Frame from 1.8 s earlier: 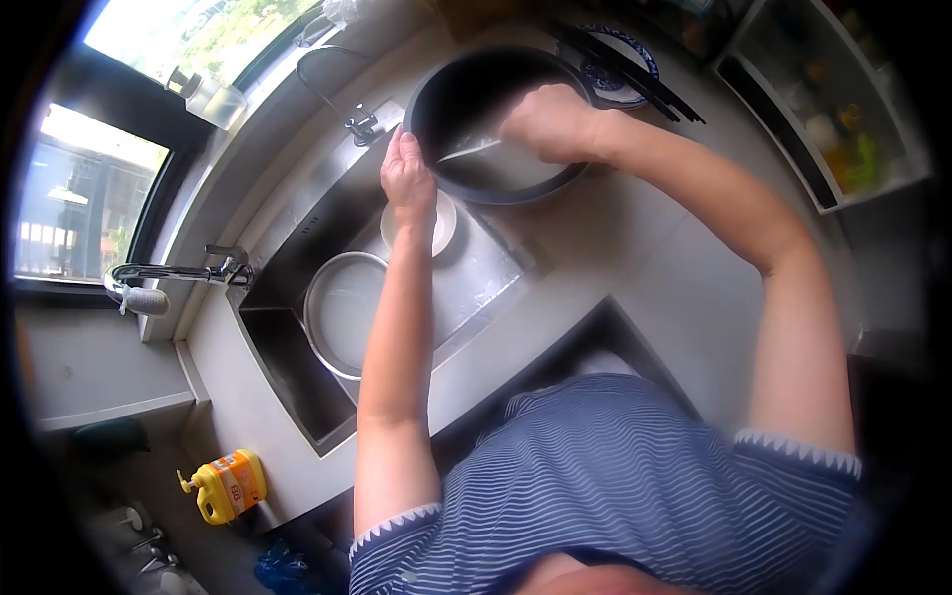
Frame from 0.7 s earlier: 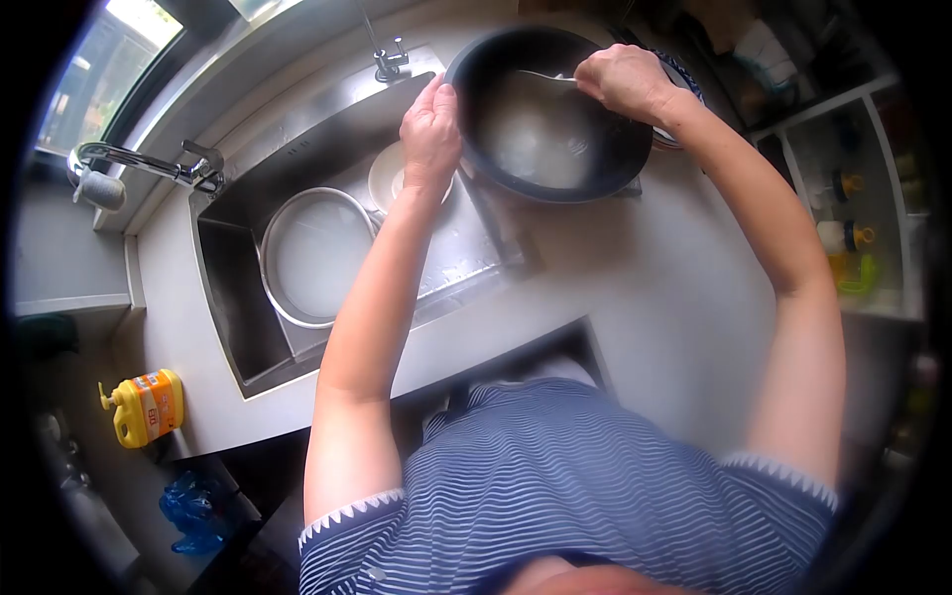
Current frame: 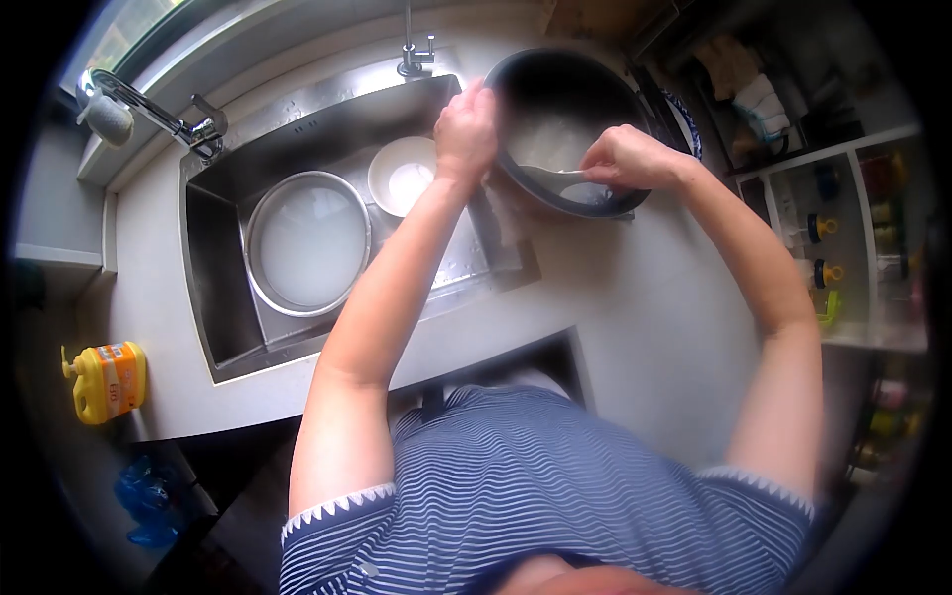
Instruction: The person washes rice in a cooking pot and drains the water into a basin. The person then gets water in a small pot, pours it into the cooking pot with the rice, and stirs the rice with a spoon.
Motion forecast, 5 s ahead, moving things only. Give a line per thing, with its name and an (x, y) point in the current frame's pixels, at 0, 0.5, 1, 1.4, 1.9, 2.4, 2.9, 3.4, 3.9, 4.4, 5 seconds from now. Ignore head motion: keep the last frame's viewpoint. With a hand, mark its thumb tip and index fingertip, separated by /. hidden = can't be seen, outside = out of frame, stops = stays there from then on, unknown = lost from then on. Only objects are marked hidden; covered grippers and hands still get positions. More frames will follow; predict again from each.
white rice spoon: (562, 177) (575, 118) (570, 176) (573, 123) (586, 173) (565, 134) (574, 150) (563, 159) (572, 130) (568, 178) (585, 122)
right hand: (590, 178)/(589, 174) (611, 126)/(608, 126) (599, 178)/(600, 176) (603, 133)/(602, 132) (614, 172)/(610, 172) (598, 143)/(595, 142) (606, 158)/(604, 157) (596, 159)/(595, 158) (602, 138)/(600, 140) (600, 177)/(599, 178) (617, 128)/(619, 127)

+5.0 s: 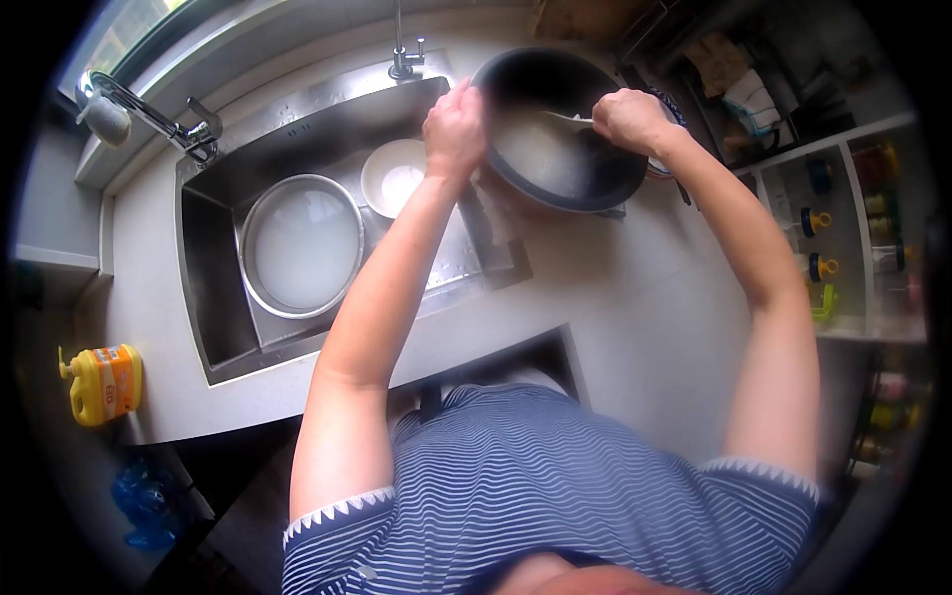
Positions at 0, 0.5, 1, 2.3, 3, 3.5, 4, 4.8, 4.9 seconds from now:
white rice spoon: (573, 120) (554, 175) (569, 103) (558, 131) (558, 143) (576, 151) (551, 160) (563, 170) (562, 178)
right hand: (604, 126)/(606, 125) (581, 172)/(585, 176) (601, 117)/(602, 117) (583, 137)/(583, 139) (590, 147)/(587, 146) (608, 152)/(606, 152) (581, 161)/(582, 159) (589, 173)/(590, 175) (591, 171)/(592, 173)

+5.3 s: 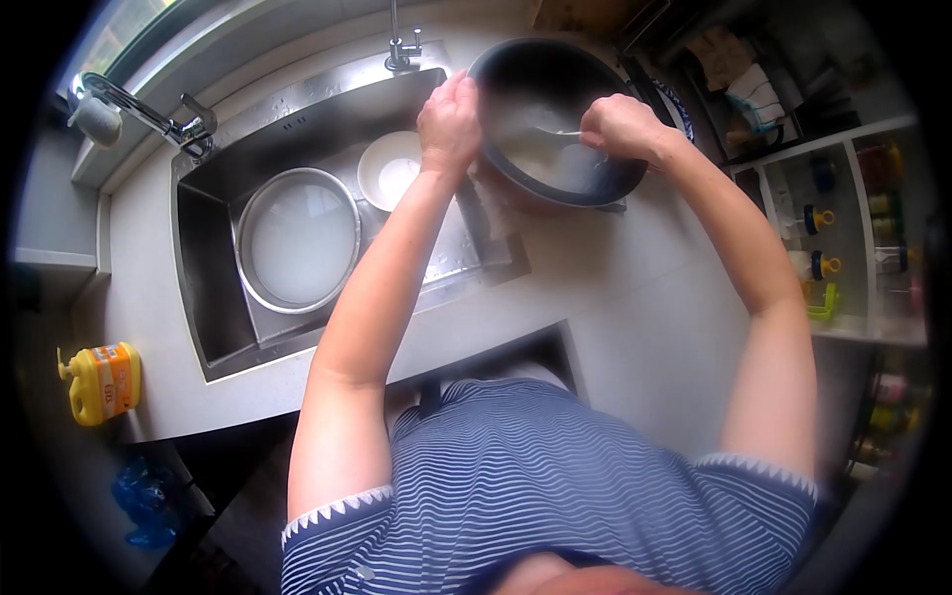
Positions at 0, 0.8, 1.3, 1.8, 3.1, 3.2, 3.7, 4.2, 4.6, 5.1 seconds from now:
white rice spoon: (561, 134) (555, 171) (563, 121) (583, 150) (550, 131) (556, 116) (569, 141) (556, 167) (569, 95) (566, 169)
right hand: (592, 138)/(592, 138) (588, 167)/(587, 167) (594, 127)/(592, 126) (608, 149)/(619, 157) (585, 138)/(584, 138) (589, 124)/(587, 123) (603, 147)/(602, 146) (591, 162)/(591, 162) (606, 107)/(606, 107) (600, 166)/(611, 174)

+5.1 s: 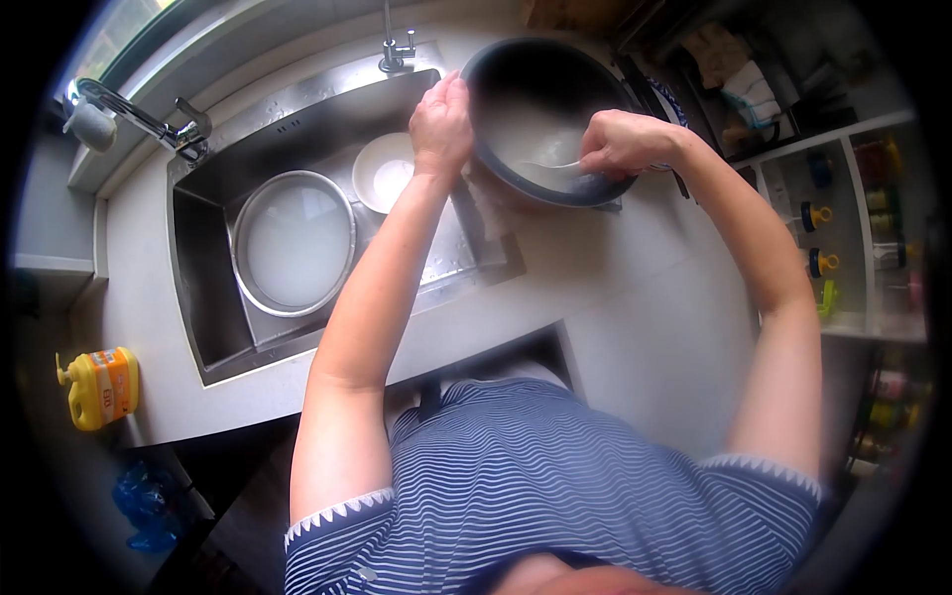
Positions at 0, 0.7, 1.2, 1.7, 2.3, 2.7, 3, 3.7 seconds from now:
white rice spoon: (559, 168) (568, 101) (548, 153) (562, 136) (561, 97) (556, 155) (548, 169) (572, 120)
right hand: (593, 166)/(605, 173) (598, 110)/(598, 111) (575, 152)/(582, 163) (590, 141)/(596, 150) (588, 112)/(589, 120) (581, 153)/(583, 158) (586, 162)/(584, 164) (606, 122)/(610, 125)

